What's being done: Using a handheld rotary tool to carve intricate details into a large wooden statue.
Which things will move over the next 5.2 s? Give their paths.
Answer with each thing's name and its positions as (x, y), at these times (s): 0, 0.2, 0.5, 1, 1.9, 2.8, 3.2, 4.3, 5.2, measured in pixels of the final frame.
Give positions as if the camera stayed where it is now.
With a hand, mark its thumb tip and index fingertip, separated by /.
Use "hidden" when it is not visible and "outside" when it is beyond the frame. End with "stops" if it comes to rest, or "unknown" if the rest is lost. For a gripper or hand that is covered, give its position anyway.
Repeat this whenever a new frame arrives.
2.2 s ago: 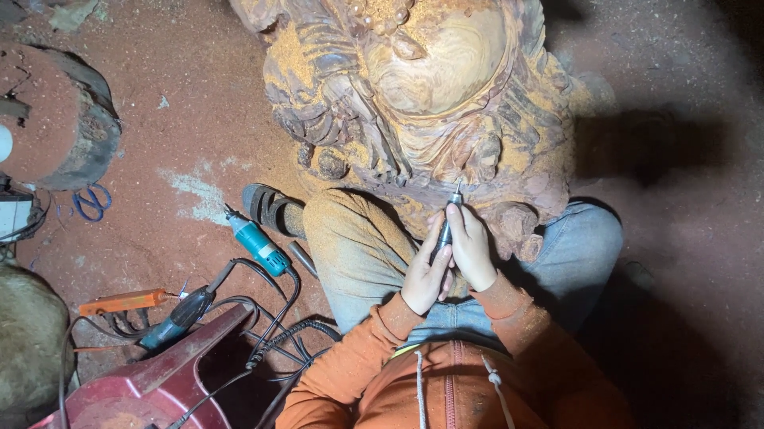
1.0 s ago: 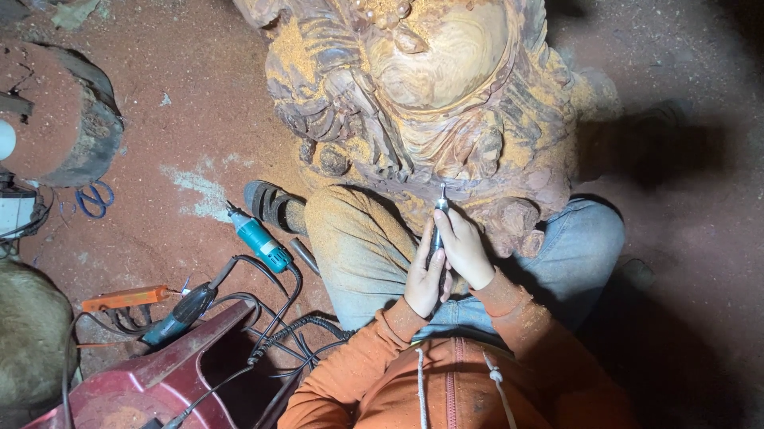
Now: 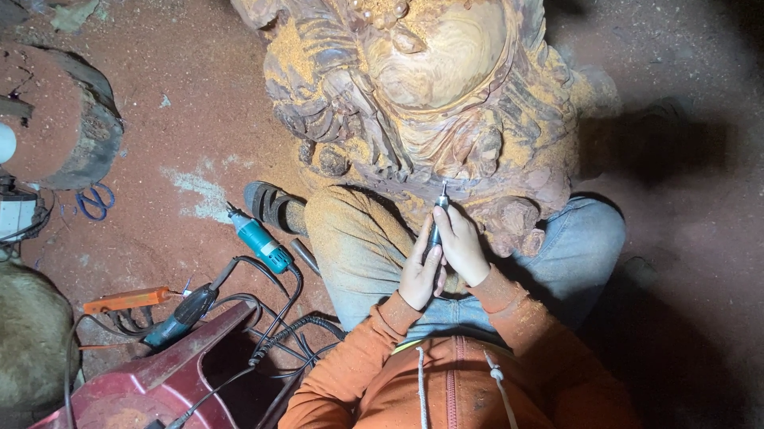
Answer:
slim black and silver rotary carving tool: (437, 226) (428, 223) (427, 221) (416, 222) (423, 218) stops
left hand: (434, 245)/(425, 214) (427, 245)/(417, 214) (427, 241)/(414, 209) (418, 243)/(405, 215) (423, 240)/(412, 212) stops
right hand: (433, 207)/(432, 223) (422, 208)/(427, 228) (418, 202)/(428, 227) (406, 203)/(417, 224) (415, 200)/(424, 222) stops

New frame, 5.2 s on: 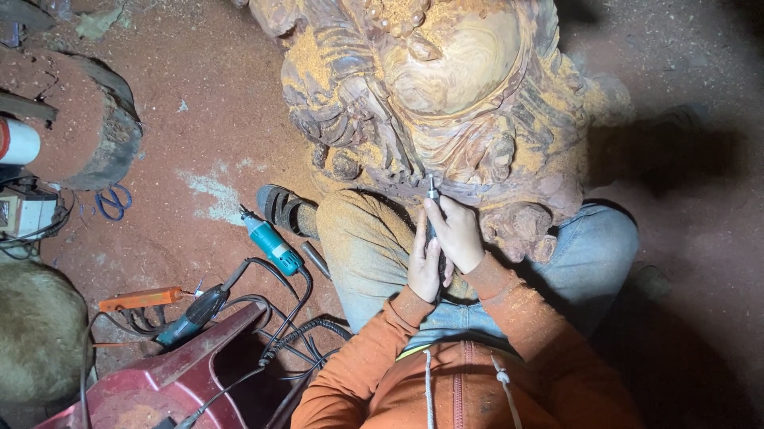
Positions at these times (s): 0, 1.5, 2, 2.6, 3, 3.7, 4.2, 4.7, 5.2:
right hand: (424, 201)/(433, 223) (415, 206)/(428, 229) (416, 203)/(427, 227) (420, 205)/(429, 229) (418, 203)/(429, 229) (423, 200)/(432, 223) (420, 199)/(430, 224) (414, 203)/(413, 216) (412, 200)/(412, 212)

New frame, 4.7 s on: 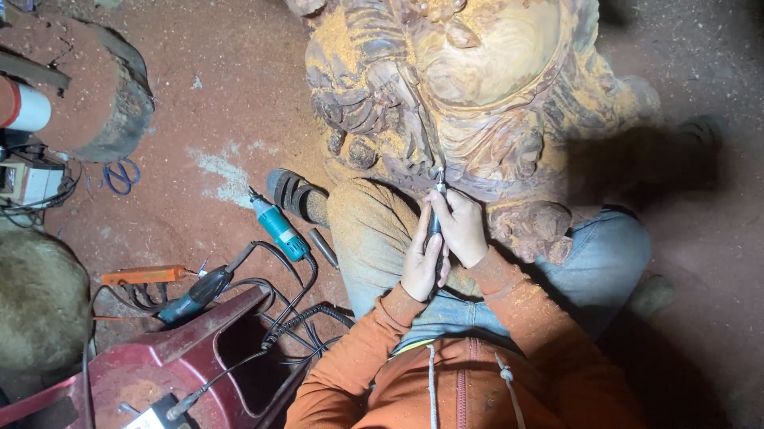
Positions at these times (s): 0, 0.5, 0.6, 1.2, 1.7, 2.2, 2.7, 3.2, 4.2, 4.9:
slim black and silver rotary carving tool: (436, 214) (436, 214) (432, 214) (433, 213) (436, 213) (443, 207) (456, 210) (446, 205) (457, 201) (448, 177)
left hand: (433, 235)/(422, 202) (432, 233)/(420, 201) (430, 232)/(418, 201) (431, 231)/(418, 199) (433, 232)/(421, 201) (441, 227)/(428, 194) (458, 230)/(449, 192) (448, 227)/(442, 190) (458, 220)/(445, 188) (452, 202)/(436, 166)
right hand: (432, 193)/(429, 207) (430, 191)/(428, 203) (428, 191)/(430, 210) (430, 189)/(428, 205) (432, 189)/(430, 200) (440, 184)/(429, 192) (461, 177)/(448, 186) (449, 177)/(434, 185) (463, 181)/(460, 187) (448, 159)/(445, 175)

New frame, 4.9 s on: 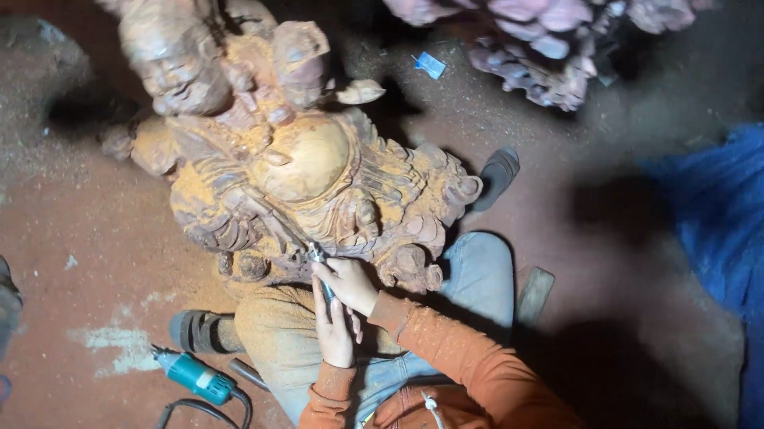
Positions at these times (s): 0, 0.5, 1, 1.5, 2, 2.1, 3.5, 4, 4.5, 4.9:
slim black and silver rotary carving tool: (325, 280) (319, 280) (333, 290) (337, 289) (339, 293) (340, 291) stops
left hand: (337, 299)/(313, 276) (330, 297)/(309, 274) (338, 313)/(318, 292) (345, 311)/(327, 289) (347, 312)/(329, 291) stops
right hand: (317, 267)/(323, 279) (315, 265)/(320, 277) (318, 284)/(340, 295) (322, 279)/(341, 293) (321, 281)/(338, 295) (322, 281)/(340, 295) (321, 283)/(340, 298) (322, 282)/(342, 297) (322, 283)/(338, 297) (330, 281)/(349, 297)

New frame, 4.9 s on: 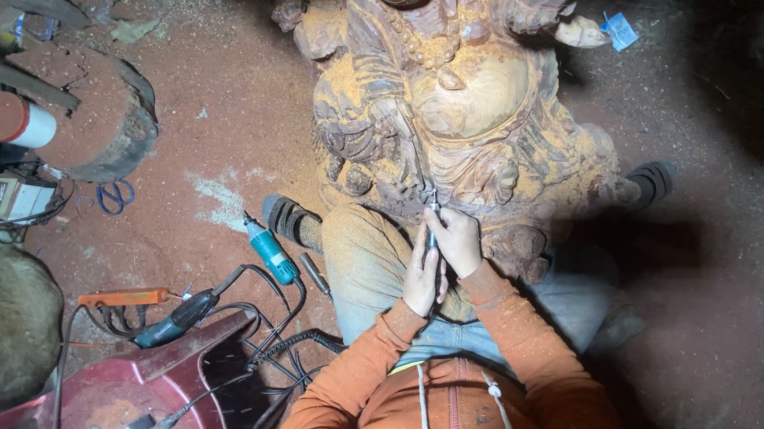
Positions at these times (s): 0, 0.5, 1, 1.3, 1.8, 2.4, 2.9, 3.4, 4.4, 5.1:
slim black and silver rotary carving tool: (432, 230) (429, 232) (428, 233) (427, 233) (422, 233) (416, 229) (418, 233) stops
left hand: (428, 250)/(419, 222) (428, 253)/(418, 226) (425, 253)/(416, 226) (425, 253)/(415, 225) (420, 250)/(410, 223) (413, 248)/(403, 222) (414, 253)/(405, 226) stops
right hand: (425, 212)/(434, 235) (421, 214)/(429, 234) (420, 214)/(428, 234) (422, 214)/(428, 234) (417, 214)/(425, 235) (408, 212)/(419, 232) (411, 215)/(419, 233) (418, 216)/(424, 236) (415, 213)/(418, 231) (415, 215)/(419, 231)

